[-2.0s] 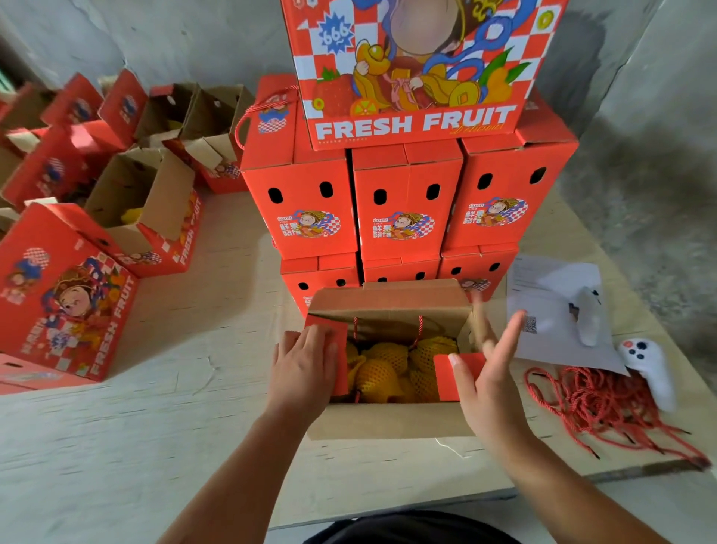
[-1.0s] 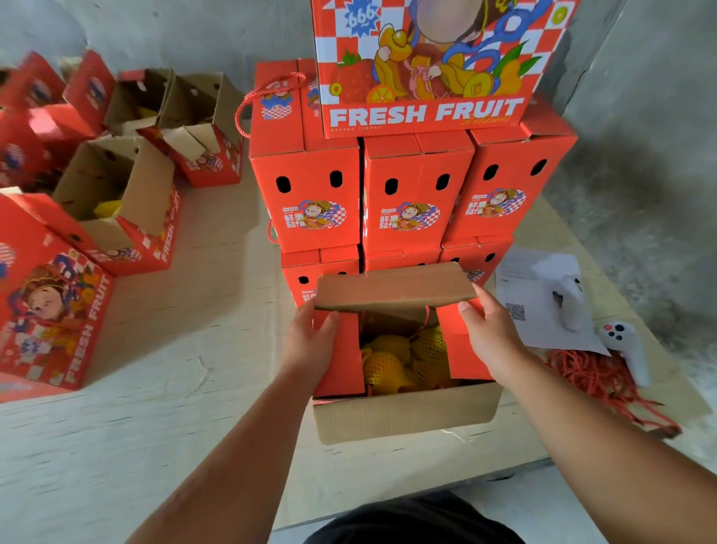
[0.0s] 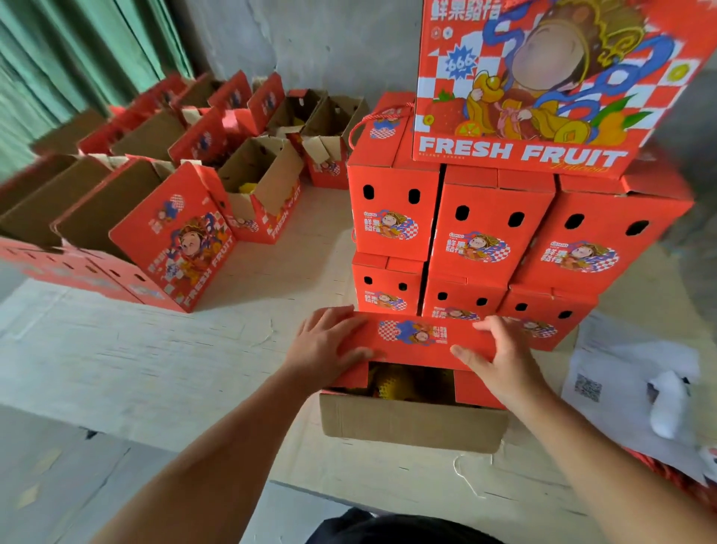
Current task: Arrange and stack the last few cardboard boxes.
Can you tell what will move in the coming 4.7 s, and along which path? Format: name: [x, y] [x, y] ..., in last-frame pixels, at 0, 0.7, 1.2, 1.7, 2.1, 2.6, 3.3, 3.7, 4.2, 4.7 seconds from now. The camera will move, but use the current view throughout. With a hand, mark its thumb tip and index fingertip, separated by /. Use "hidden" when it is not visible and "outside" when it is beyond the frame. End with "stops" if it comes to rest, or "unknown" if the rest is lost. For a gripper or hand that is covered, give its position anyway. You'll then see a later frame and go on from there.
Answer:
left hand: [371, 349]/[363, 314] [385, 341]/[377, 304] [379, 333]/[353, 302] [353, 340]/[342, 310] [364, 336]/[359, 320] [400, 367]/[372, 351] [387, 361]/[366, 359] [389, 354]/[367, 346] [379, 345]/[372, 315] [338, 361]/[329, 357]
right hand: [451, 351]/[471, 329] [447, 359]/[457, 311] [485, 368]/[478, 382] [503, 350]/[489, 351] [443, 370]/[463, 334] [445, 362]/[466, 349] [435, 371]/[462, 357] [435, 352]/[459, 346] [441, 356]/[457, 328] [411, 388]/[429, 357]

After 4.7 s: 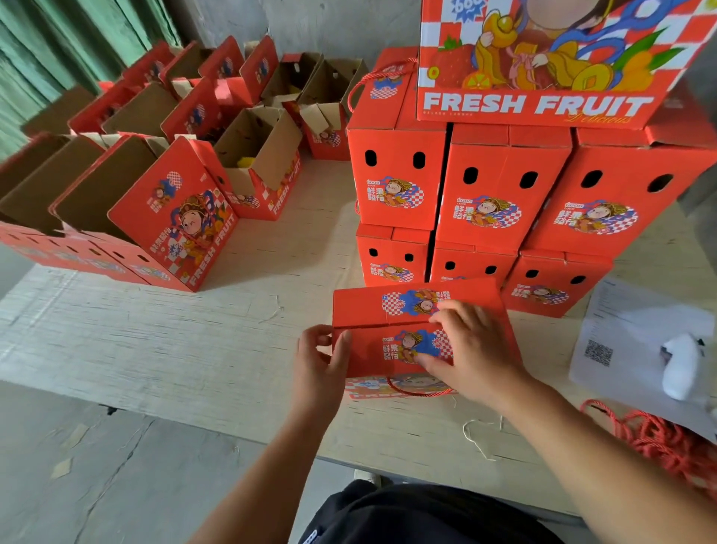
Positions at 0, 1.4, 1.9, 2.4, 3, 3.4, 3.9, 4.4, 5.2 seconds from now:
red cardboard fruit box: [417, 337] [413, 339] [394, 341] [396, 354] [399, 362] [398, 364] [397, 362] [395, 362] [408, 363]
left hand: [346, 334]/[336, 330] [386, 350]/[339, 304] [351, 317]/[336, 353] [377, 362]/[359, 306] [373, 367]/[367, 303] [385, 363]/[372, 308] [394, 394]/[386, 335] [389, 372]/[380, 328] [393, 358]/[392, 307]
right hand: [420, 358]/[437, 327] [471, 290]/[513, 262] [429, 260]/[430, 257] [437, 254]/[425, 256] [408, 345]/[409, 288] [387, 318]/[394, 290] [420, 336]/[422, 306] [388, 358]/[394, 340] [501, 337]/[505, 338]

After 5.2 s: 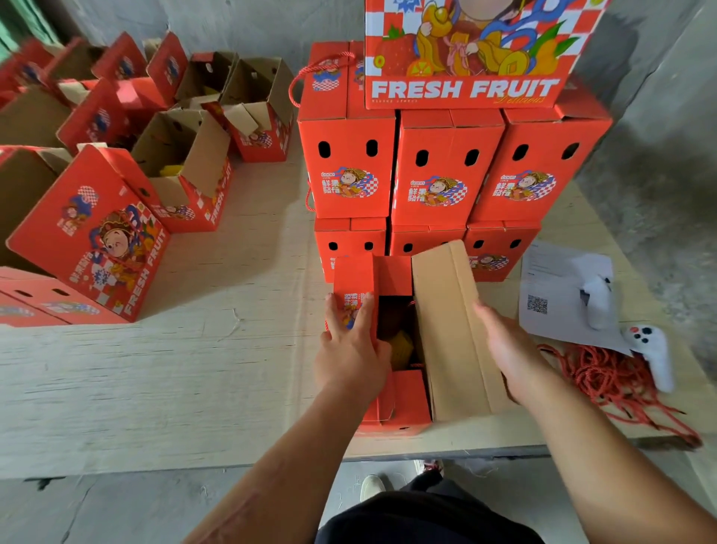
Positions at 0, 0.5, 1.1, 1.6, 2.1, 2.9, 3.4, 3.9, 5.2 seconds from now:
red cardboard fruit box: [392, 342] [379, 343] [400, 349] [405, 349] [410, 355] stops
left hand: [377, 341]/[367, 293] [366, 323]/[358, 286] [361, 372]/[376, 306] [369, 374]/[377, 302] [375, 389]/[374, 321] [376, 352]/[363, 313] [371, 383]/[367, 317] [380, 397]/[354, 330] [372, 325]/[351, 294]
right hand: [472, 299]/[472, 301] [367, 305]/[409, 261] [395, 328]/[382, 282] [436, 333]/[441, 294] [436, 341]/[439, 301] [429, 350]/[434, 300] [437, 335]/[436, 304] [440, 337]/[441, 295] [426, 414]/[432, 351]

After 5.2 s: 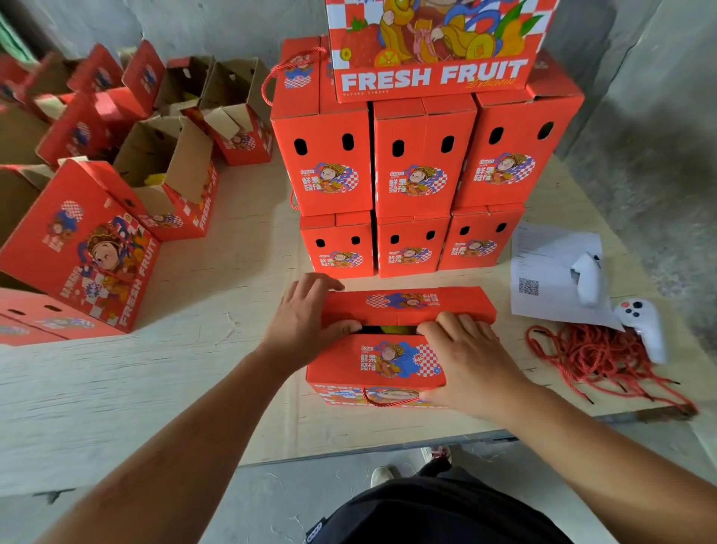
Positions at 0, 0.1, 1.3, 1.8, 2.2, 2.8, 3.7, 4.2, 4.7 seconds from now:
red cardboard fruit box: [401, 345] [401, 346] [403, 346] [405, 350] [405, 350] [405, 347] [394, 336] [367, 350] [374, 330]
left hand: [361, 319]/[339, 290] [360, 339]/[344, 313] [372, 329]/[362, 288] [373, 326]/[369, 287] [369, 323]/[360, 284] [350, 331]/[335, 325] [340, 309]/[350, 318] [395, 246]/[409, 238] [327, 297]/[323, 288]
right hand: [420, 403]/[423, 340] [421, 403]/[422, 342] [428, 324]/[425, 282] [427, 326]/[422, 282] [434, 324]/[436, 278] [466, 309]/[466, 303] [417, 324]/[420, 330] [341, 315]/[331, 314] [365, 234]/[370, 254]

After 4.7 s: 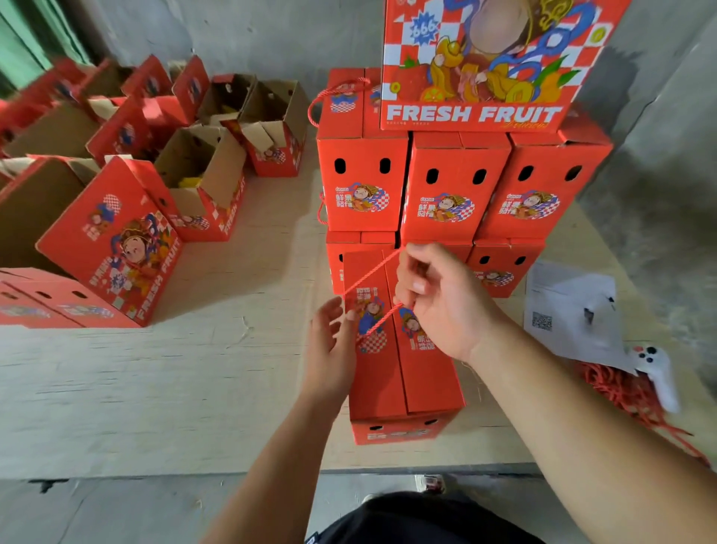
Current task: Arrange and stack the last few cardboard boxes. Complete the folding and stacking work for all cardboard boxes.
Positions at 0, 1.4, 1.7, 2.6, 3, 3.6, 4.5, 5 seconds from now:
red cardboard fruit box: [398, 345] [405, 341] [515, 345] [590, 196] [564, 195] [569, 232] stops
red cardboard fruit box: [84, 245] [84, 245] [84, 245] [84, 245] [84, 245] [84, 245] [84, 245] outside
left hand: [353, 309]/[348, 300] [392, 339]/[375, 325] [526, 361]/[480, 321] [616, 212]/[580, 186] [600, 243]/[591, 207] [548, 242]/[564, 232] [135, 215]/[135, 194] [86, 233]/[96, 226]
right hand: [402, 252]/[406, 271] [442, 339]/[437, 342] [560, 360]/[540, 351] [610, 215]/[601, 206] [593, 211]/[586, 201] [556, 228]/[542, 232] [104, 185]/[103, 208] [91, 247]/[65, 188]

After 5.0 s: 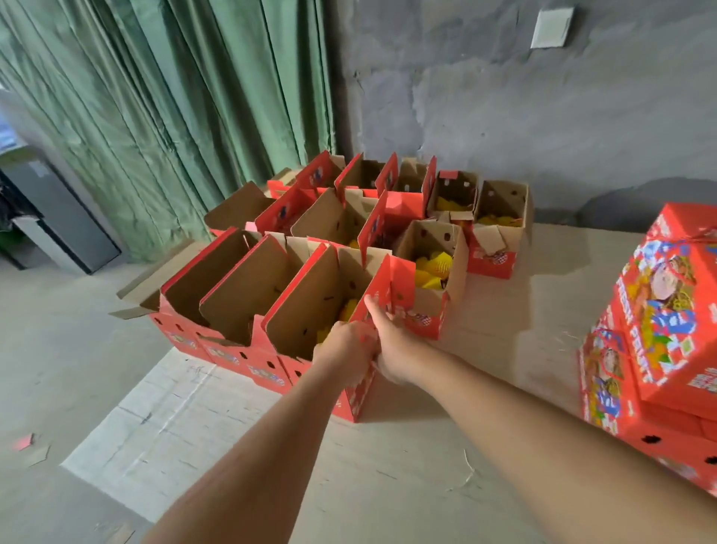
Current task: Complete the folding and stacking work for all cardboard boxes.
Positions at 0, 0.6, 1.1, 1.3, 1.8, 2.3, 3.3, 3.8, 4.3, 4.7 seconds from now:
red cardboard fruit box: [327, 325] [359, 352] [508, 442] [539, 452] [521, 455] [589, 485] outside outside outside outside
left hand: [371, 338]/[373, 328] [390, 387]/[387, 398] outside outside [569, 537]/[581, 534] outside outside outside outside outside
right hand: [375, 355]/[369, 293] [417, 364]/[408, 368] [709, 536]/[701, 523] outside outside outside outside outside outside outside

